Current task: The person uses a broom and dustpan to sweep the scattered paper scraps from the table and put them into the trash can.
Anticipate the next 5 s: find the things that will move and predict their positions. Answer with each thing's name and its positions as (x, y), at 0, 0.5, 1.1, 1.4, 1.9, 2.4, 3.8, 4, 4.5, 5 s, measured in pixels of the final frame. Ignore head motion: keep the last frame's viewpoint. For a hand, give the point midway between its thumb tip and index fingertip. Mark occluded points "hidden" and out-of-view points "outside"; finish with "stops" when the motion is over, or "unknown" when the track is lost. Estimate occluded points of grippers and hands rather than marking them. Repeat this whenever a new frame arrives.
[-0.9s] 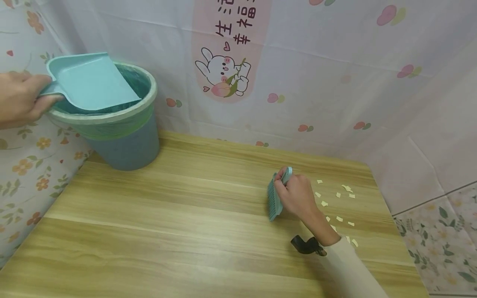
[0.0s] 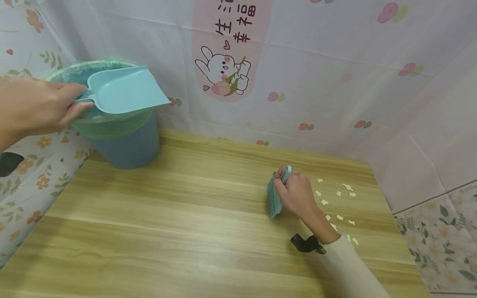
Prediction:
light blue dustpan: (125, 90) (168, 117) (207, 162) (216, 178) (231, 195) (236, 196) stops
small light blue hand broom: (277, 192) (277, 192) (277, 193) (276, 192) (276, 192) (275, 193) (327, 187) (347, 184) (362, 183) (337, 179)
bunch of yellow paper scraps: (335, 190) (335, 190) (335, 190) (335, 190) (335, 190) (335, 190) (335, 190) (335, 190) (335, 190) (324, 189)
left hand: (79, 101) (130, 123) (176, 164) (187, 179) (206, 192) (214, 193) stops
right hand: (281, 179) (281, 180) (281, 180) (281, 180) (281, 180) (280, 180) (332, 176) (353, 174) (363, 179) (336, 176)

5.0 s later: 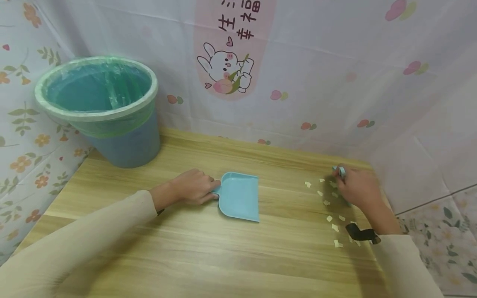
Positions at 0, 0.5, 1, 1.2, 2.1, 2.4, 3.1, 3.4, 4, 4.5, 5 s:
small light blue hand broom: (340, 179) (314, 182) (296, 198) (294, 200) (303, 199) (295, 194) (291, 196) (288, 190) (286, 179) (276, 194) (293, 199)
bunch of yellow paper scraps: (327, 190) (310, 189) (293, 199) (291, 202) (291, 204) (284, 201) (280, 198) (276, 197) (275, 196) (274, 198) (274, 200)
right hand: (339, 176) (316, 186) (304, 205) (302, 208) (301, 189) (293, 181) (297, 186) (296, 180) (288, 182) (284, 199) (296, 191)

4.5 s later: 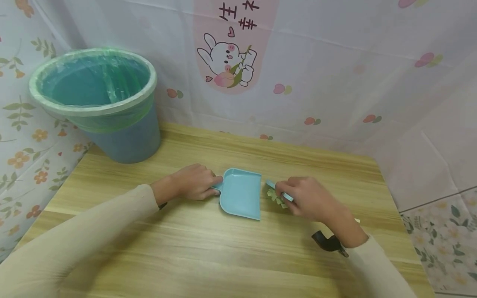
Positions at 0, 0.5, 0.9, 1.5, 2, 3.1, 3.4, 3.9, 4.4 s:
small light blue hand broom: (279, 191) (295, 197) (278, 193) (251, 184) (258, 179) (258, 183) (253, 178) (253, 178) (288, 189)
bunch of yellow paper scraps: (276, 197) (276, 199) (269, 197) (244, 192) (240, 190) (240, 189) (239, 189) (232, 188) (232, 188)
right hand: (287, 196) (298, 189) (278, 184) (250, 175) (262, 166) (258, 174) (253, 169) (258, 167) (292, 176)

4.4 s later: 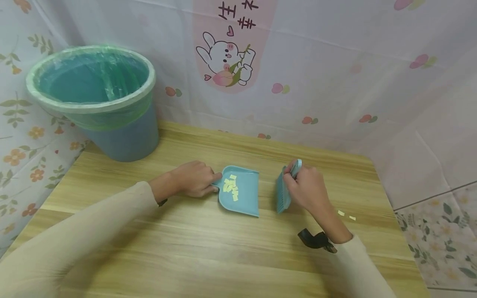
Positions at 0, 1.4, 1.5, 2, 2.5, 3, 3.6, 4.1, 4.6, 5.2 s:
light blue dustpan: (238, 190) (243, 161) (243, 156) (233, 135) (214, 114) (190, 101) (161, 85) (132, 75) (112, 75) (102, 69)
bunch of yellow paper scraps: (230, 186) (234, 159) (233, 153) (223, 133) (205, 116) (181, 103) (152, 90) (126, 82) (106, 82) (93, 75)
left hand: (218, 186) (220, 157) (218, 152) (204, 131) (181, 116) (153, 104) (126, 90) (96, 82) (73, 83) (59, 78)

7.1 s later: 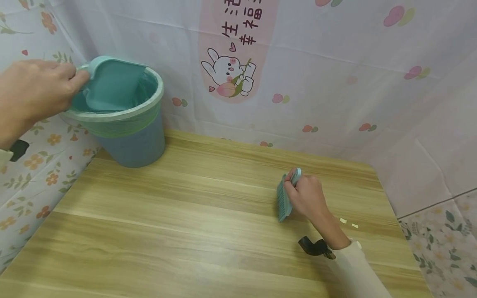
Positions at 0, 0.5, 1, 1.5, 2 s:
light blue dustpan: (113, 84) (115, 81) (116, 77) (117, 73) (151, 81)

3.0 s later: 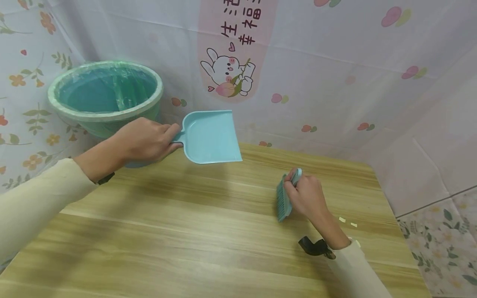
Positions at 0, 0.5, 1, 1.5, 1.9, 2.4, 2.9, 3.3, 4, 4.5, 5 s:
light blue dustpan: (210, 137) (227, 167) (241, 188) (248, 199) stops
small light blue hand broom: (285, 195) (286, 196) (286, 196) (286, 196) (286, 196) (286, 196) (286, 196) (285, 196) (286, 195) (288, 195) (323, 194)
left hand: (177, 142) (200, 166) (214, 184) (225, 194) stops
right hand: (291, 182) (292, 182) (292, 182) (293, 183) (293, 183) (292, 183) (292, 183) (292, 183) (292, 183) (295, 182) (330, 180)

